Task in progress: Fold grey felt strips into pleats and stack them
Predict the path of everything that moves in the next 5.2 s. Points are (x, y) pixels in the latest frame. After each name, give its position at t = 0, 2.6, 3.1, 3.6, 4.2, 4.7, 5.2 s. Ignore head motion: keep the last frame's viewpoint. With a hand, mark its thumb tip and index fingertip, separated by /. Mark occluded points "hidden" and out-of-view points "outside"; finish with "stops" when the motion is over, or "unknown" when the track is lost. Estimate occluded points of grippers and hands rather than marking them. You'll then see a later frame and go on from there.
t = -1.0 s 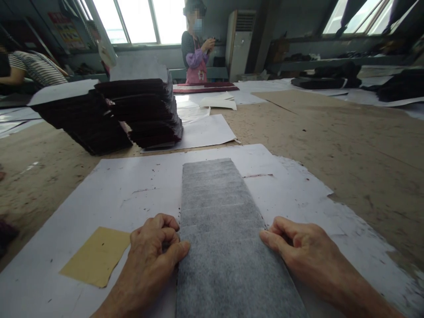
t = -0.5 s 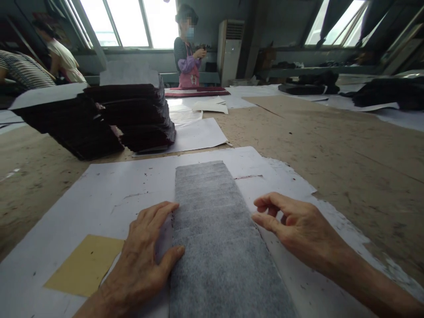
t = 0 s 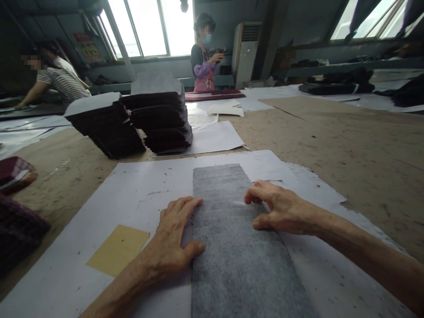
bunch of grey felt sheets: (235, 243) hidden hidden outside outside outside outside

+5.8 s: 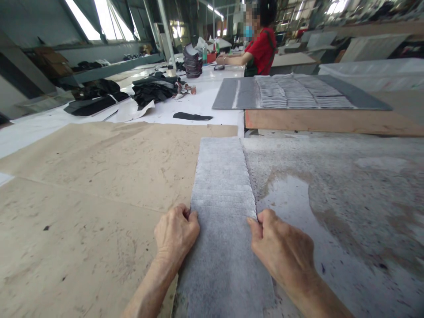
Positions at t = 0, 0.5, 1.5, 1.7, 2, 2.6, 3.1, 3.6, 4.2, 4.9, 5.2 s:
left hand: (192, 212)/(189, 221) (197, 207)/(198, 195) (191, 213)/(186, 221) (191, 213)/(186, 221) (190, 212)/(185, 211) (194, 216)/(191, 209) (192, 214)/(185, 223) (192, 214)/(190, 202) (193, 220)/(186, 227) (189, 221)/(185, 230) (189, 220)/(186, 229)
right hand: (255, 219)/(262, 225) (251, 213)/(245, 196) (252, 215)/(265, 228) (252, 215)/(262, 227) (253, 216)/(260, 211) (248, 220)/(259, 224) (250, 219)/(265, 230) (253, 221)/(248, 209) (252, 224)/(264, 233) (254, 223)/(267, 238) (253, 221)/(265, 237)

